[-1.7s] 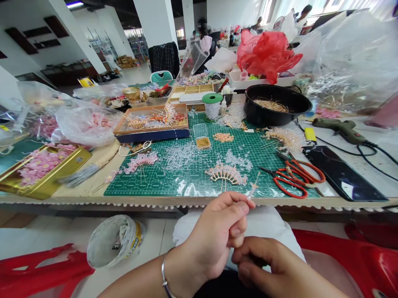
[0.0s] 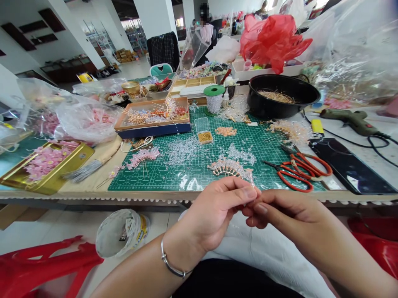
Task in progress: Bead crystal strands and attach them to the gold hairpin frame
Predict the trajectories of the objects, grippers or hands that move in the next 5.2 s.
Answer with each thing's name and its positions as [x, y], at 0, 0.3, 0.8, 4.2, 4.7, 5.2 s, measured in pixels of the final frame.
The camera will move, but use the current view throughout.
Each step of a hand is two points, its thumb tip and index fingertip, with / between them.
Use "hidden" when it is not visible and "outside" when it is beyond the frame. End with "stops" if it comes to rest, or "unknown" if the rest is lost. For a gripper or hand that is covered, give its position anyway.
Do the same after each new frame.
thin wire strand with crystal beads: [252, 190] [252, 193] [254, 196] hidden hidden [277, 216]
small peach bead: hidden hidden hidden hidden [256, 126] [269, 189]
left hand: [258, 189]/[254, 199] [262, 190]/[255, 197] [262, 190]/[255, 198] [236, 139]/[233, 145] [250, 123]/[253, 121] [273, 187]/[264, 186]
right hand: [249, 204]/[247, 216] [250, 211]/[250, 225] [248, 219]/[249, 233] unknown

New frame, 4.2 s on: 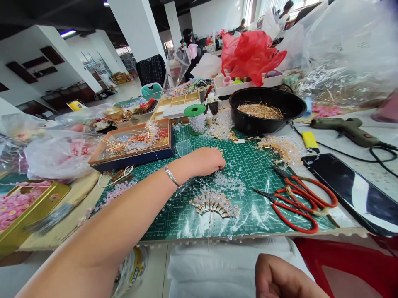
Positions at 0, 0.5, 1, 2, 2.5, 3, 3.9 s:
thin wire strand with crystal beads: hidden hidden outside outside outside [257, 295] outside
small peach bead: hidden [224, 175] [243, 296] outside hidden hidden hidden
small peach bead: hidden hidden hidden hidden hidden [220, 160] outside
left hand: [219, 167]/[217, 175] [217, 171]/[220, 169] outside/[239, 283] outside [215, 165]/[219, 170] [219, 162]/[218, 167] outside

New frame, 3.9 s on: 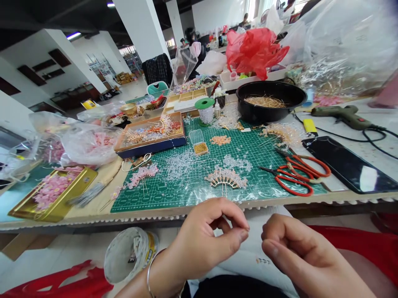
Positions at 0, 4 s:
left hand: [252, 238]/[248, 234] [247, 221]/[257, 228]

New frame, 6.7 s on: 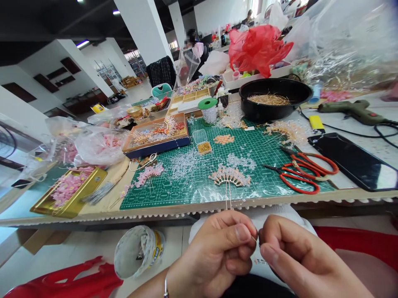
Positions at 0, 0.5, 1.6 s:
thin wire strand with crystal beads: [258, 240] [253, 239] [250, 242]
left hand: [254, 234]/[252, 238] [246, 226]/[247, 233] [249, 236]/[244, 235]

